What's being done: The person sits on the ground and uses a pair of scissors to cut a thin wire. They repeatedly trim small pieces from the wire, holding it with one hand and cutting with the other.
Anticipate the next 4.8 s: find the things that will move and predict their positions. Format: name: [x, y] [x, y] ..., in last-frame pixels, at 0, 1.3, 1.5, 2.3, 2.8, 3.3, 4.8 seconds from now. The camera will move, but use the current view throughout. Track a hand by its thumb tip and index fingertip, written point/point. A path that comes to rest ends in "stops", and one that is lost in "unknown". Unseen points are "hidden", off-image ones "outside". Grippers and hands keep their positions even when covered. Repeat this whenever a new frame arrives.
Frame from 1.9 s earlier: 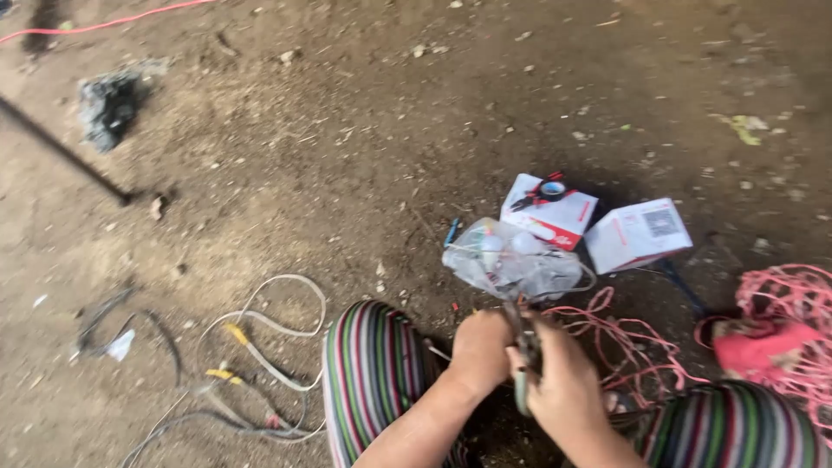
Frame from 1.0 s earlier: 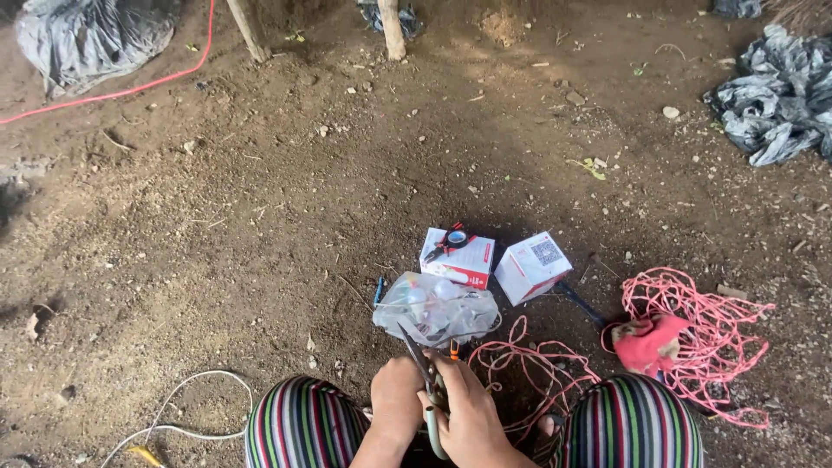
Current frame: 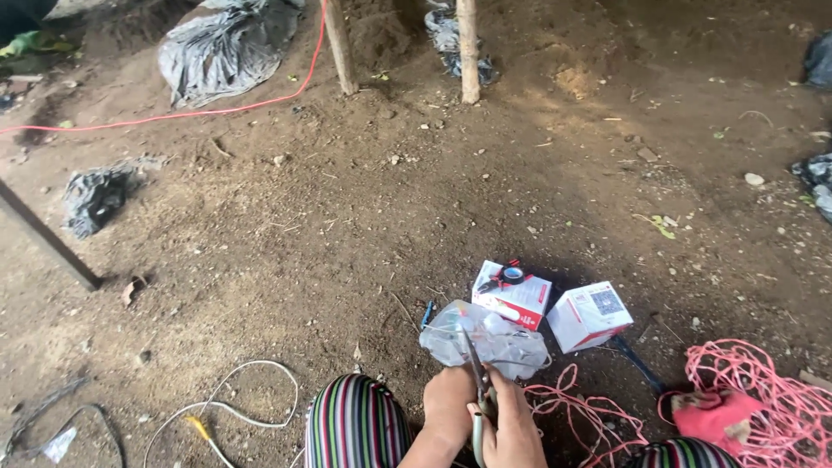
scissors with pale green handles: [481, 390] [545, 371] [547, 372] [541, 367] [548, 361] [540, 377] [532, 399]
short grey-white wire: [541, 364] [494, 316] [503, 313] [521, 318] [534, 338] [519, 329] [507, 327]
left hand: [468, 388]/[465, 396] [494, 378]/[492, 328] [495, 393]/[502, 331] [510, 408]/[513, 332] [500, 394]/[506, 379] [498, 380]/[504, 374] [483, 365]/[490, 364]
right hand: [473, 414]/[487, 369] [521, 393]/[536, 346] [526, 392]/[538, 346] [517, 390]/[534, 342] [527, 382]/[546, 337] [511, 414]/[534, 342] [508, 409]/[534, 353]

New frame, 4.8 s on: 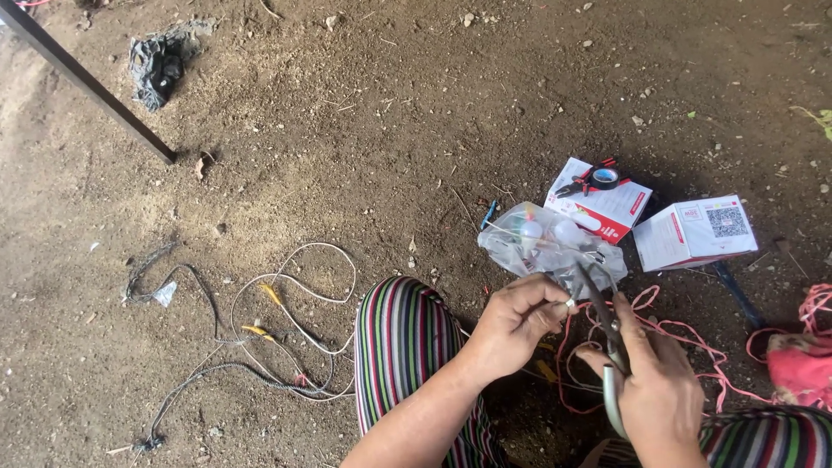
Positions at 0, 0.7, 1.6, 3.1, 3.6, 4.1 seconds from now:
scissors with pale green handles: [615, 348] [609, 415] [609, 427] hidden [582, 435] [591, 436]
left hand: [560, 310]/[570, 311] [568, 316]/[570, 316] [581, 330]/[574, 332] [575, 344]/[572, 348] [569, 347]/[568, 350] [569, 350]/[565, 352]
right hand: [583, 354]/[628, 296] [607, 415]/[569, 398] [616, 443]/[572, 411] unknown

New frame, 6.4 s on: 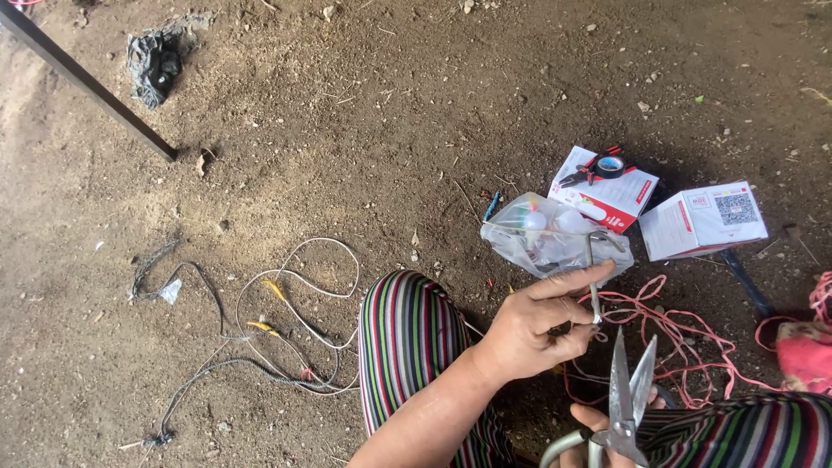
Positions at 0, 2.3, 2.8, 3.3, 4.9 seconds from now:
scissors with pale green handles: [621, 430] hidden [603, 418] [606, 420] hidden
short grey-white wire: [589, 242] [599, 243] [600, 245] [613, 248] [626, 266]
left hand: [588, 333]/[584, 330] [581, 342]/[562, 342] [578, 332]/[589, 314] [584, 337]/[605, 309] [604, 348]/[607, 340]

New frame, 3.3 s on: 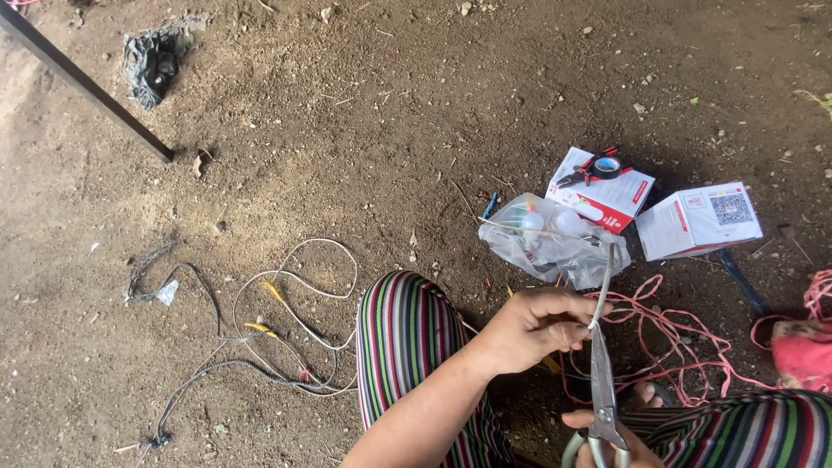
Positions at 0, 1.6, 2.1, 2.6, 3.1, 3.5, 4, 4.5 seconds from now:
scissors with pale green handles: [605, 420] hidden hidden [663, 430] [645, 328] [618, 310] [603, 320] [606, 319]
short grey-white wire: [611, 248] [624, 265] [632, 267] [624, 273] [612, 276] [591, 267] [578, 265] [586, 289]
left hand: [583, 336]/[603, 308] [602, 347]/[606, 340] [591, 349]/[601, 342] [586, 315]/[586, 312] [581, 331]/[583, 341] [584, 350]/[572, 311] [569, 320]/[568, 317] [558, 293]/[562, 308]

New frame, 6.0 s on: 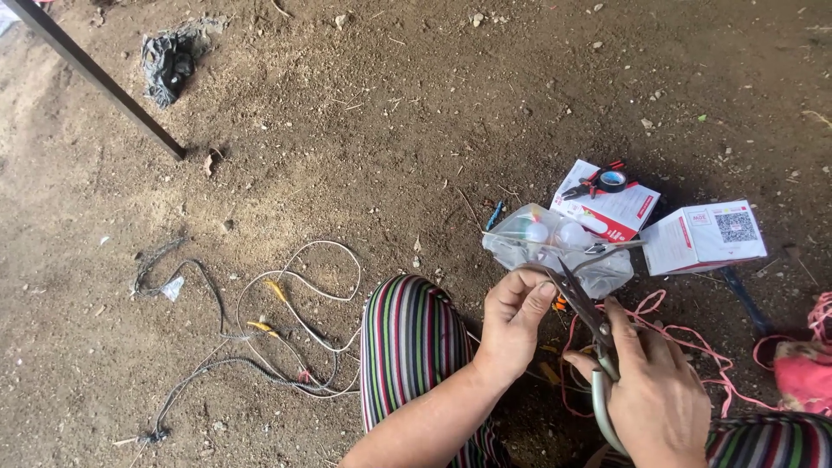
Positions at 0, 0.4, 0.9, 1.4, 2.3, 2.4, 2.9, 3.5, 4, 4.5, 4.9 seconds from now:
scissors with pale green handles: [602, 338] [602, 346] [580, 375] [572, 395] [560, 408] [560, 408] [552, 411] [556, 412] [548, 417] [542, 419] [548, 423]
short grey-white wire: [627, 244] [612, 238] [596, 245] [543, 147] [501, 148] [495, 148] [487, 146] [493, 152] [505, 151] [520, 152] [520, 153]
left hand: [552, 291]/[553, 293] [555, 290]/[551, 296] [544, 282]/[555, 292] [532, 259]/[532, 284] [512, 249]/[521, 275] [510, 249]/[520, 274] [517, 258]/[517, 283] [517, 257]/[526, 286] [519, 256]/[518, 294] [514, 257]/[517, 296] [517, 262]/[517, 302]
right hand: [571, 361]/[617, 304] [575, 362]/[617, 314] [561, 393]/[586, 339] [577, 404]/[549, 373] [592, 408]/[535, 396] [590, 410]/[535, 396] [587, 431]/[530, 398] [570, 423]/[530, 412] [575, 437]/[524, 410] [565, 445]/[511, 393] [577, 445]/[516, 413]

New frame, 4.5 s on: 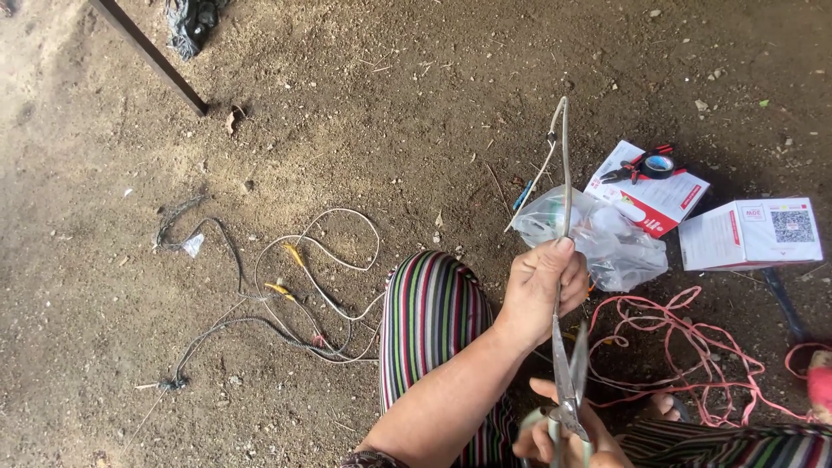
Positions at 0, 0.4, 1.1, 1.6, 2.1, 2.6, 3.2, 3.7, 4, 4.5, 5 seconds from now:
scissors with pale green handles: [568, 411] [573, 414] [579, 426] [577, 424] [642, 395] [724, 394] outside outside outside outside [708, 427]
short grey-white wire: [566, 127] [565, 128] [617, 129] [676, 156] [664, 200] [681, 280] [681, 280] [681, 280] [681, 280] [706, 283] [636, 288]
left hand: [562, 242]/[560, 284] [566, 247]/[560, 291] [582, 267]/[566, 305] [595, 269]/[568, 307] [626, 322]/[629, 294] [614, 284]/[613, 288] [616, 431]/[626, 424] [597, 426]/[604, 422] [605, 419]/[609, 415] [674, 395]/[696, 390] [663, 340]/[655, 330]
right hand: [593, 440]/[536, 380] [606, 441]/[537, 399] [612, 441]/[552, 432] [597, 434]/[555, 435] [674, 404]/[600, 405] [720, 405]/[669, 386] outside [773, 459]/[829, 390] [771, 447]/[816, 390] [811, 456]/outside [666, 414]/[729, 373]

